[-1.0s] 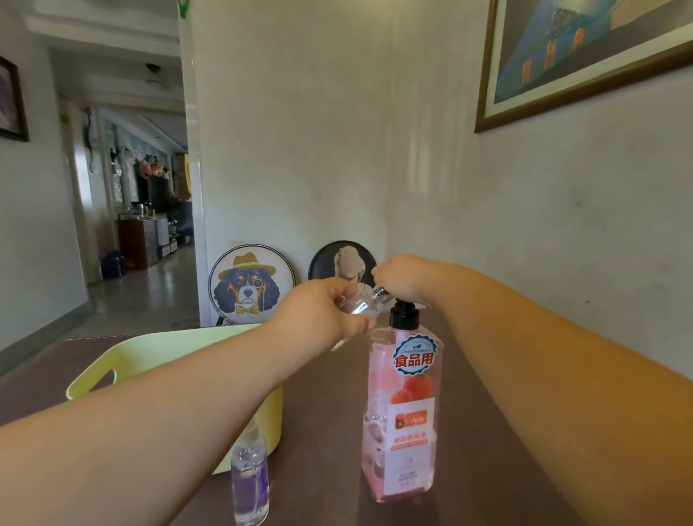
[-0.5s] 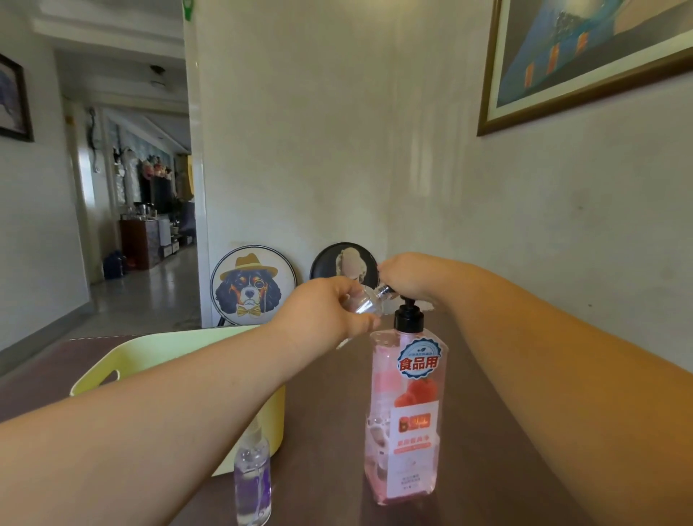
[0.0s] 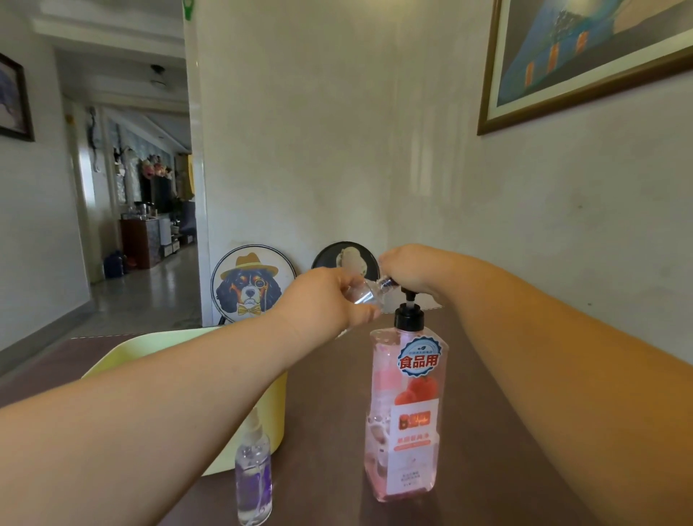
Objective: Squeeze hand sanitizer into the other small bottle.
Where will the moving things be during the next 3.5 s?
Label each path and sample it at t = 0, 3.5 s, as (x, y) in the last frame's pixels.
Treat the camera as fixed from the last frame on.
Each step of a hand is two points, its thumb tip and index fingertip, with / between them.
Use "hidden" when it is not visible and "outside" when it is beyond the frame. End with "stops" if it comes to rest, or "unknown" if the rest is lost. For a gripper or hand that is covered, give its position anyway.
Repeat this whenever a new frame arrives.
left hand: (379, 308)/(367, 284) (380, 320)/(370, 298)

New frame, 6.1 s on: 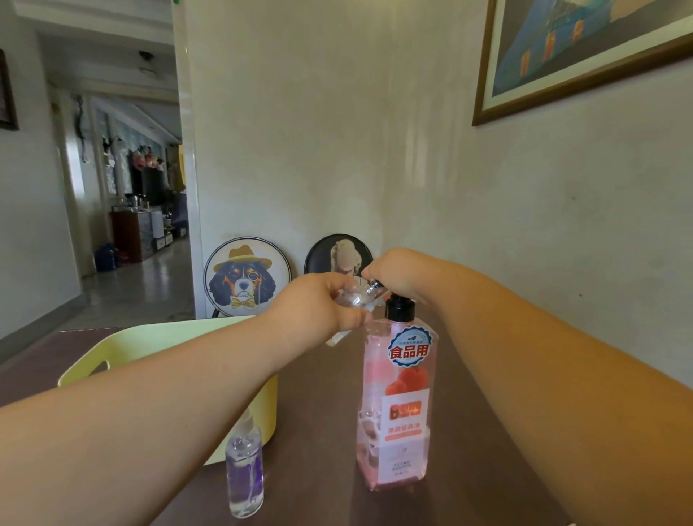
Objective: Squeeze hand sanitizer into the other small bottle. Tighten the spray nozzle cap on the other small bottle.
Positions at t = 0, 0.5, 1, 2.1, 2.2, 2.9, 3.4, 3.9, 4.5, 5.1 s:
small clear bottle: (353, 303) (355, 297) (355, 305) (294, 316) (262, 322) outside outside (54, 496) (85, 472) (83, 463)
white spray nozzle cap with tube: hidden hidden hidden hidden outside outside outside (103, 318) (115, 375) (113, 388)
left hand: (370, 315)/(364, 292) (375, 308)/(368, 290) (378, 312)/(367, 294) (313, 310)/(308, 297) (280, 315)/(276, 301) outside outside/(4, 508) (76, 492)/(81, 466) (104, 464)/(113, 435) (110, 449)/(114, 425)

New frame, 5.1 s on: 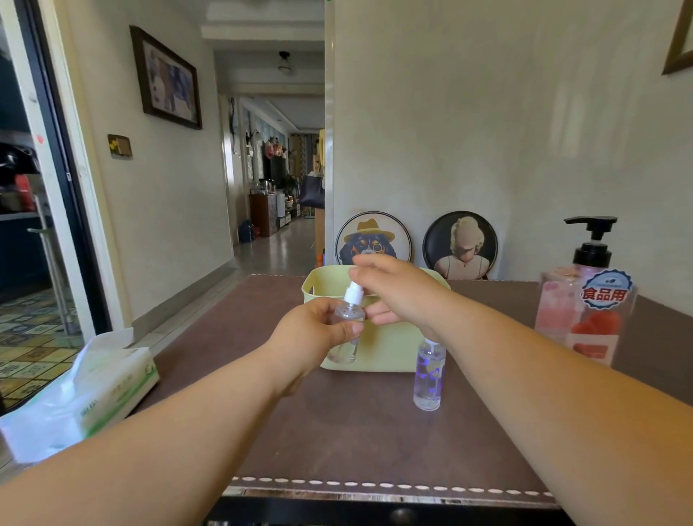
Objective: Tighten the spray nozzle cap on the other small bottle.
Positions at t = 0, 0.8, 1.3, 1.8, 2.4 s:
small clear bottle: (345, 333) (346, 339) (344, 327) (355, 318) (369, 300)
white spray nozzle cap with tube: (354, 292) (359, 297) (352, 284) (364, 275) (377, 256)
left hand: (361, 327)/(360, 314) (363, 339)/(359, 323) (360, 321)/(357, 309) (371, 314)/(367, 300) (386, 294)/(380, 285)
right hand: (350, 270)/(345, 257) (343, 301)/(348, 301) (346, 291)/(339, 279) (349, 276)/(353, 272) (373, 265)/(377, 264)

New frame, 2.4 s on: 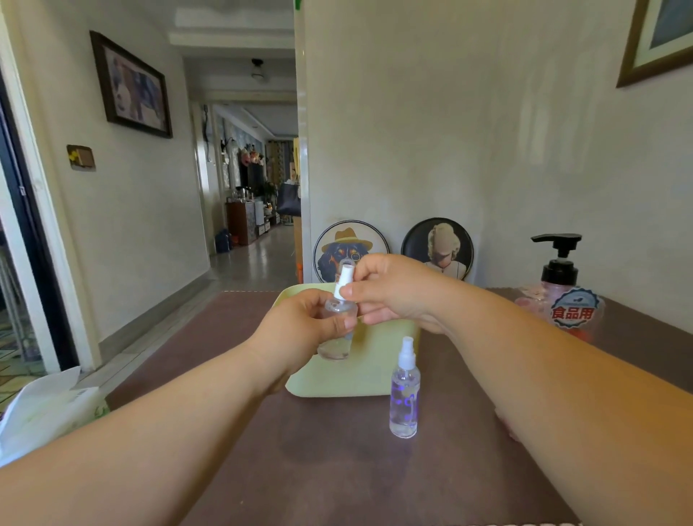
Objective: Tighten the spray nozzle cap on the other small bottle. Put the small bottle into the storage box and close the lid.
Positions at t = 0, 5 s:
left hand: (355, 322)/(349, 311) (322, 230)/(327, 240)
right hand: (340, 291)/(344, 290) (411, 250)/(411, 264)

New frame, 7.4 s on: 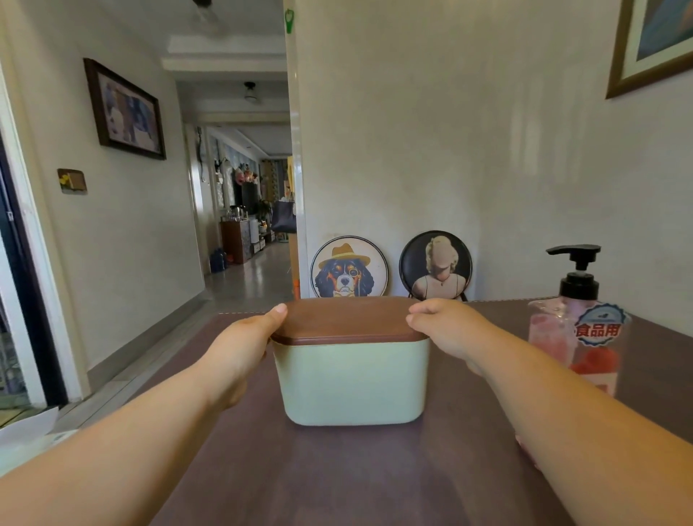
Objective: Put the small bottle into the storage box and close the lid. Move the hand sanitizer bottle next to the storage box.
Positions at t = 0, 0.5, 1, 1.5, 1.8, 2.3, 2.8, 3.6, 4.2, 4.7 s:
pink hand sanitizer pump bottle: (575, 349) (575, 349) (575, 349) (575, 349) (575, 349) (575, 349) (575, 349) (554, 379) (450, 292) (423, 299)
light green storage box: (352, 375) (352, 375) (356, 378) (353, 346) (352, 334) (352, 331) (356, 318) stops
brown box lid: (349, 320) (351, 324) (351, 326) (348, 303) (349, 295) (350, 293) (349, 282) stops
left hand: (284, 308)/(288, 317) (283, 307)/(283, 303) (284, 315)/(284, 309) (294, 291)/(296, 288) (299, 282)/(299, 277) (304, 270)/(297, 275) (356, 269)/(352, 274) (567, 372)/(521, 362) (457, 281)/(450, 277) (428, 298)/(429, 288)
right hand: (407, 315)/(406, 306) (399, 300)/(404, 298) (402, 306)/(404, 300) (400, 294)/(401, 275) (394, 278)/(396, 268) (390, 271)/(392, 271) (389, 269)/(393, 260) (634, 296)/(605, 314) (472, 248)/(462, 254) (440, 265)/(435, 267)

